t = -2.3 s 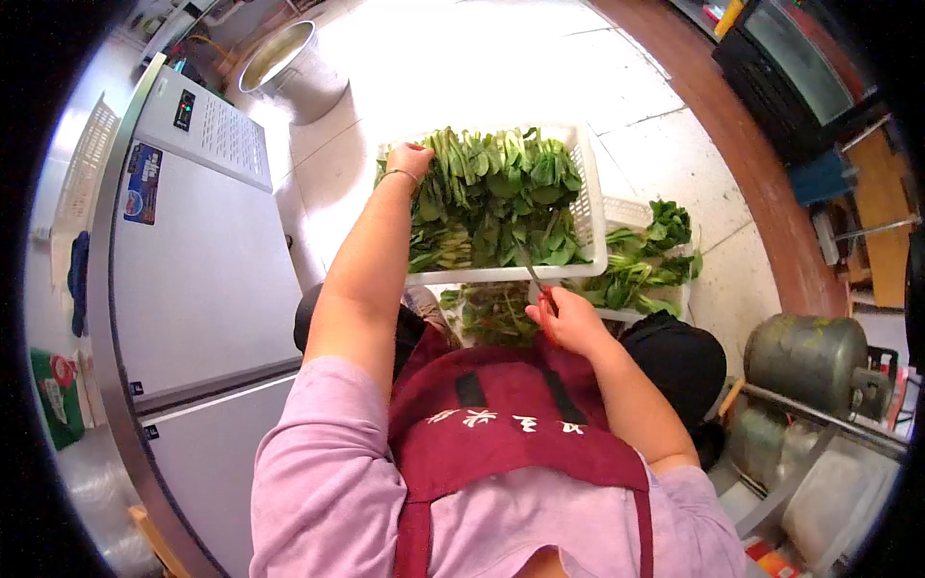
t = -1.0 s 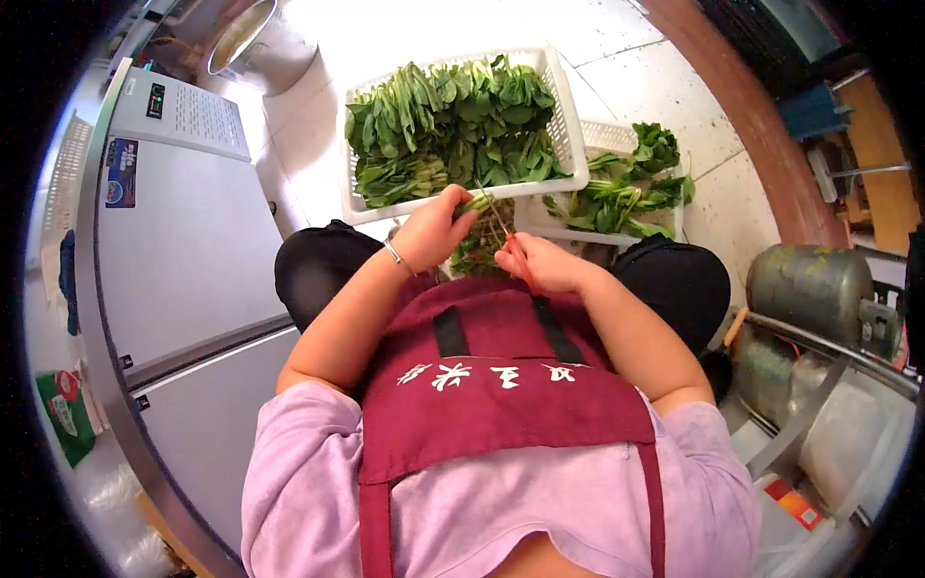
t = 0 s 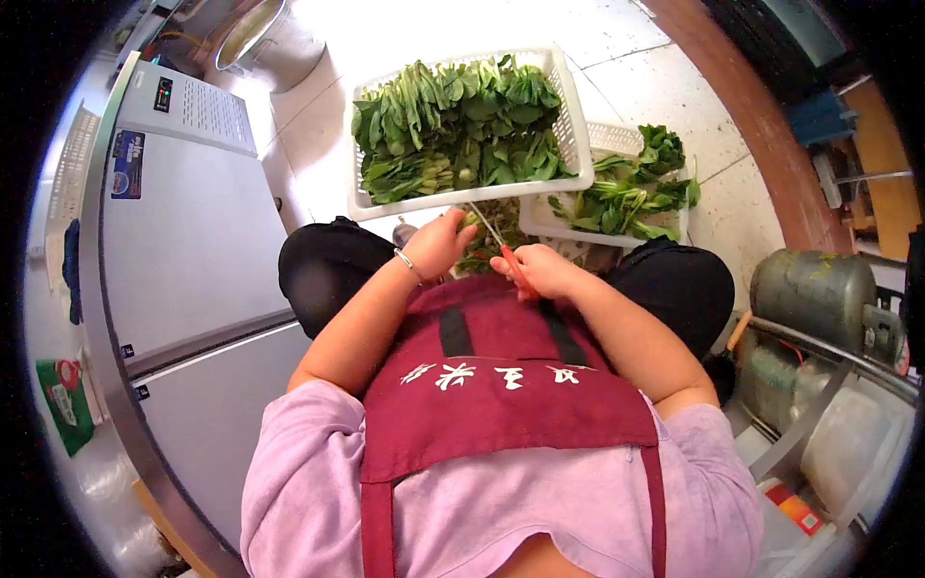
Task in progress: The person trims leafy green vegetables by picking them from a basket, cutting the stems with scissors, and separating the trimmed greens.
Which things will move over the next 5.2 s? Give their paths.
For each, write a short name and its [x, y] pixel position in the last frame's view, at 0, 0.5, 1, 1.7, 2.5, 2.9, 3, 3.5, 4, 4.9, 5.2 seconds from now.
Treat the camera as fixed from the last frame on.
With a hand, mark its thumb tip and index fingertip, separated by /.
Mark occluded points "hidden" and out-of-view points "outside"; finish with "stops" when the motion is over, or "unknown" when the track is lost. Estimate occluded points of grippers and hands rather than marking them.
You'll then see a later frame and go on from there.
red-handled scissors: [506, 253] [506, 242] [504, 241] [499, 262] [504, 256] [499, 252] [499, 249] [497, 250] [508, 233] [505, 259] [509, 251]
small bok choy: [462, 224] [462, 147] [453, 137] [459, 205] [460, 162] hidden hidden hidden hidden hidden hidden
small bok choy: hidden hidden hidden hidden hidden hidden hidden [381, 96] [415, 138] [448, 252] [433, 195]
left hand: [472, 229]/[459, 222] [468, 152]/[459, 143] [474, 151]/[463, 146] [471, 212]/[461, 200] [474, 146]/[462, 153] [439, 72]/[394, 80] [440, 79]/[393, 82] [388, 83]/[389, 93] [405, 113]/[434, 119] [465, 233]/[472, 248] [443, 170]/[450, 184]
right hand: [491, 261]/[518, 285] [493, 259]/[518, 267] [491, 258]/[515, 262] [488, 288]/[508, 282] [497, 282]/[517, 273] [491, 279]/[512, 271] [491, 275]/[513, 269] [489, 274]/[511, 269] [494, 249]/[503, 252] [491, 265]/[517, 292] [497, 266]/[525, 274]

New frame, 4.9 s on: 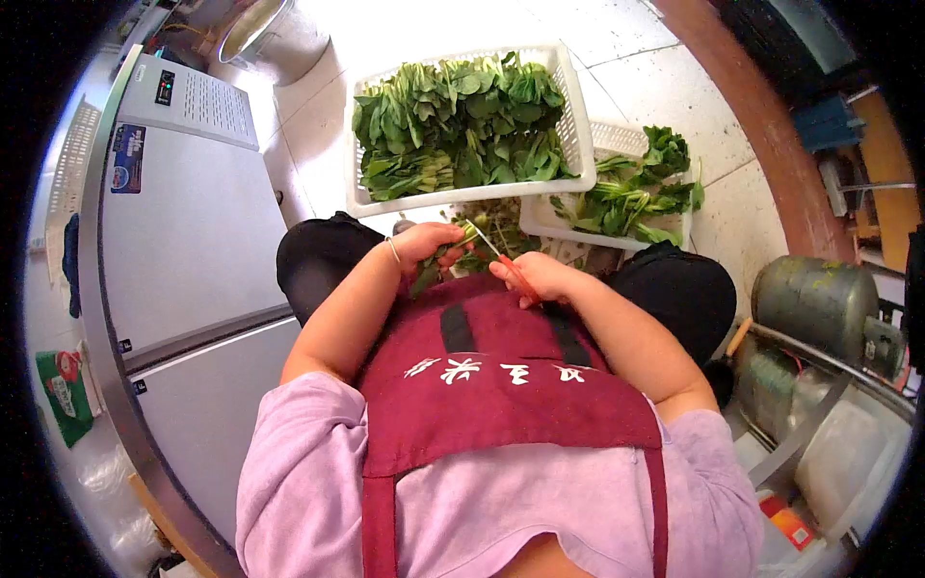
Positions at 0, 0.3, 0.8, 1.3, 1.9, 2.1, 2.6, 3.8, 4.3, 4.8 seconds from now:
small bok choy: [445, 251] [431, 194] [476, 164] hidden hidden hidden hidden hidden hidden hidden
small bok choy: hidden hidden hidden hidden [376, 96] [347, 110] [445, 233] [511, 136] [516, 149] hidden
left hand: [463, 233]/[470, 248] [442, 169]/[448, 183] [480, 148]/[463, 159] [414, 71]/[393, 84] [353, 83]/[363, 87] [327, 91]/[351, 86] [468, 218]/[463, 229] [519, 132]/[512, 133] [533, 153]/[513, 146] [531, 178]/[521, 176]
right hand: [488, 266]/[514, 294] [494, 267]/[522, 276] [495, 286]/[521, 280] [492, 284]/[515, 279] [489, 283]/[513, 277] [489, 274]/[512, 271] [488, 265]/[507, 263] [496, 278]/[522, 278] stops

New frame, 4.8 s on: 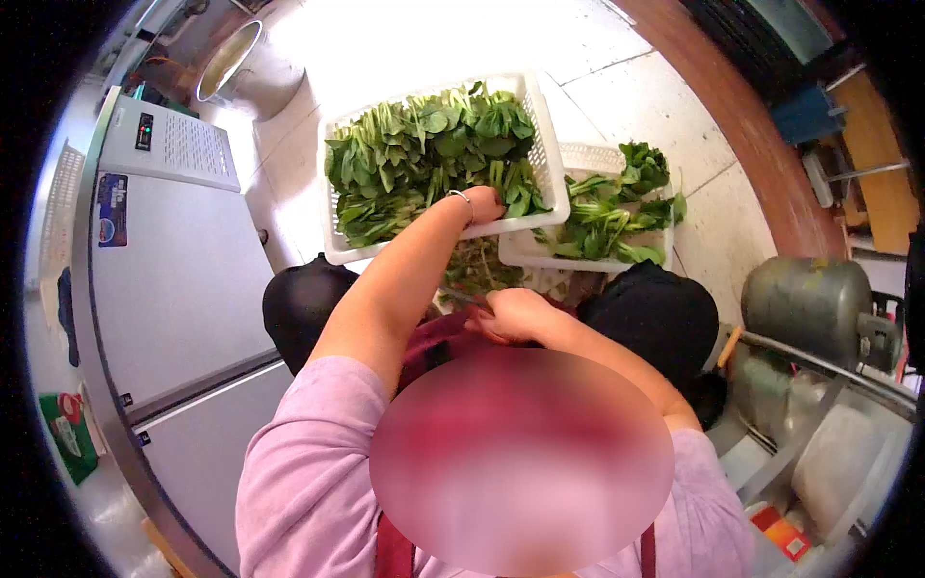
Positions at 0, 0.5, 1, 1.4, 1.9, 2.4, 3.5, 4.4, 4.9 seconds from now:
red-handled scissors: [480, 305] [473, 304] [469, 301] [472, 291] [477, 290] [476, 297] [477, 303] [473, 299] [479, 283]
small bok choy: hidden hidden [368, 130] [346, 159] [431, 263] [435, 272] hidden hidden hidden
small bok choy: hidden hidden hidden hidden hidden hidden hidden [358, 133] [435, 243]
left hand: [504, 213]/[495, 210] [399, 100]/[374, 110] [373, 116]/[368, 121] [334, 140]/[353, 140] [441, 256]/[442, 272] [443, 274]/[443, 289] [371, 117]/[362, 119] [353, 124]/[361, 122] [440, 242]/[435, 240]
right hand: [468, 326]/[497, 317] [467, 328]/[493, 318] [464, 325]/[490, 318] [462, 308]/[482, 306] [460, 306]/[483, 306] [462, 310]/[491, 323] [469, 328]/[497, 319] [466, 319]/[492, 313] [460, 299]/[482, 294]

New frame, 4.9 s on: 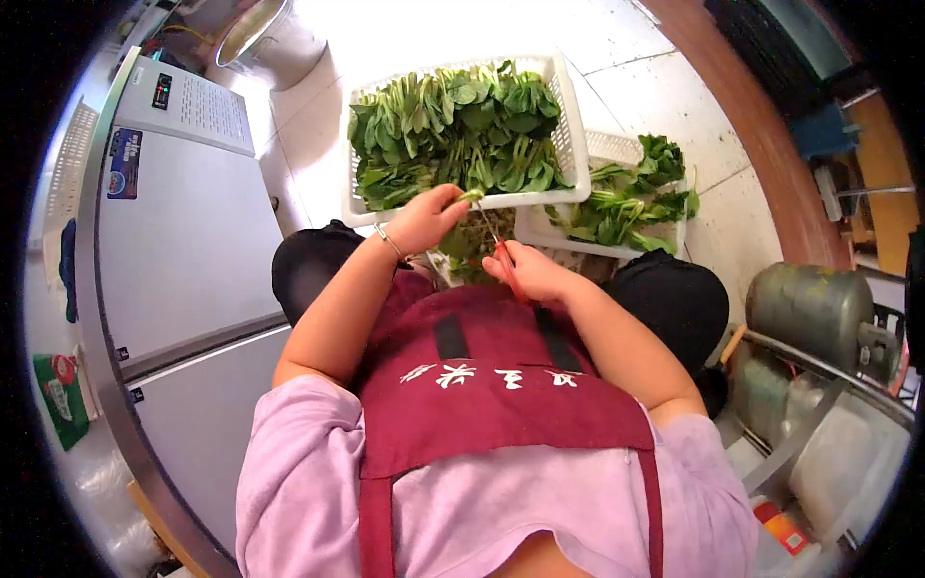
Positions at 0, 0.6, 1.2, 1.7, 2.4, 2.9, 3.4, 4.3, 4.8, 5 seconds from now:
red-handled scissors: [500, 250] [497, 262] [501, 265] [496, 272] [490, 265] [492, 266] [495, 267] [495, 268] [505, 242] [502, 254]
small bok choy: [460, 207] [462, 233] [437, 179] hidden hidden hidden hidden hidden hidden hidden
broad-leaved bok choy: hidden hidden hidden hidden hidden hidden hidden [405, 116] [422, 209] [438, 246]
left hand: [466, 206]/[460, 204] [469, 234]/[462, 239] [443, 159]/[440, 173] [442, 108]/[436, 117] [425, 86]/[394, 98] [402, 95]/[381, 98] [438, 84]/[417, 88] [365, 99]/[375, 92] [426, 174]/[440, 167] [457, 218]/[465, 213]
right hand: [482, 264]/[502, 263] [481, 270]/[507, 291] [490, 288]/[521, 290] [486, 293]/[516, 292] [483, 283]/[510, 283] unknown

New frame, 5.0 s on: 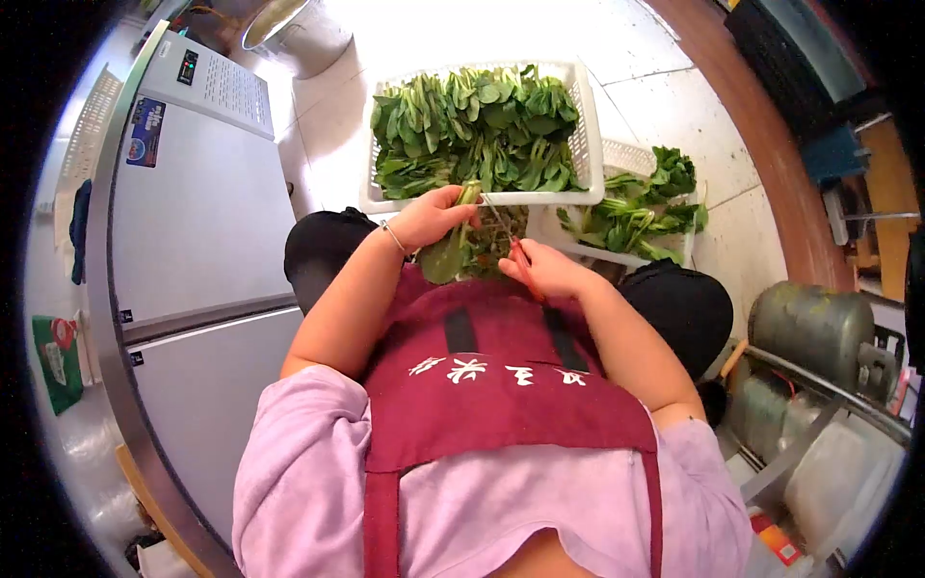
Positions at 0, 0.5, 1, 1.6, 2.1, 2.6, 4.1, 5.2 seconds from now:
red-handled scissors: [516, 247] [513, 259] [508, 266] [522, 236] [525, 232] [520, 234] [512, 241] [508, 260]
broad-leaved bok choy: [454, 234] [469, 252] [453, 264] [468, 249] [457, 241] [484, 149] hidden hidden
small bok choy: hidden hidden hidden hidden hidden hidden [446, 176] [453, 245]
left hand: [475, 208]/[482, 205] [489, 239]/[473, 224] [481, 249]/[466, 241] [484, 214]/[488, 227] [482, 219]/[480, 217] [500, 141]/[486, 134] [451, 142]/[470, 154] [475, 227]/[476, 247]
right hand: [500, 265]/[517, 261] [495, 271]/[517, 288] [492, 272]/[515, 300] [505, 242]/[510, 260] [508, 241]/[518, 254] [506, 242]/[517, 257] [494, 248]/[505, 256] [491, 268]/[507, 290]

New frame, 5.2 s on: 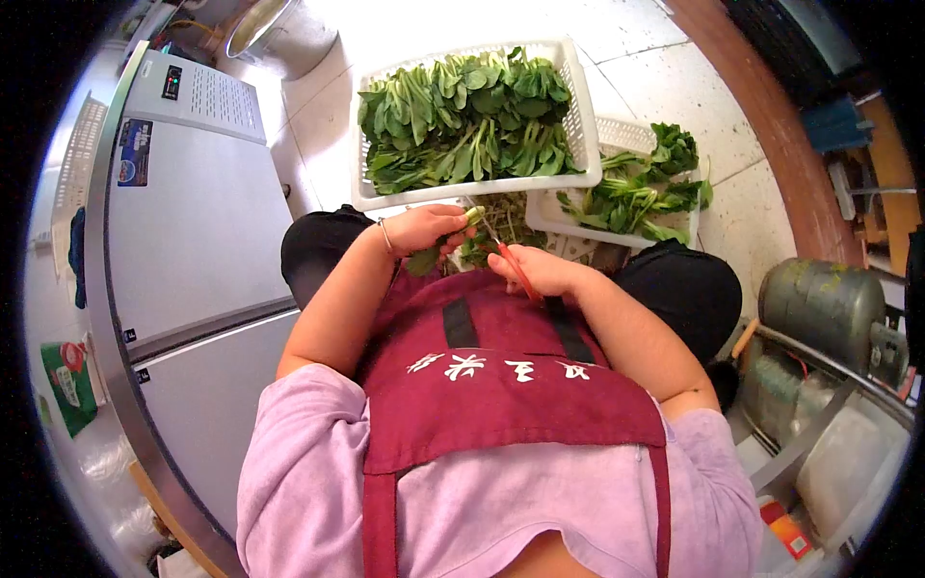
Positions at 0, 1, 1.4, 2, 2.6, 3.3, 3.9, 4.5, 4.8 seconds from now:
red-handled scissors: [503, 250] [507, 256] [503, 257] [503, 258] [510, 251] [531, 284] [551, 263] [515, 221] [514, 221]
small bok choy: [445, 238] [446, 142] [488, 149] hidden hidden hidden hidden hidden hidden
long-stemmed green leaf: hidden hidden hidden hidden [450, 152] [479, 196] [474, 156] stops
left hand: [466, 218]/[470, 239] [462, 122]/[451, 134] [514, 150]/[488, 138] [460, 135]/[451, 137] [420, 122]/[420, 128] [409, 189]/[422, 196] [380, 106]/[380, 104] [384, 95]/[380, 96] [391, 91]/[386, 91]
right hand: [485, 260]/[504, 281] [496, 279]/[528, 278] [494, 277]/[524, 274] [494, 280]/[520, 275] [501, 268]/[525, 270] [509, 313]/[512, 294] [528, 278]/[548, 275] [498, 241]/[519, 237] [491, 246]/[517, 238]

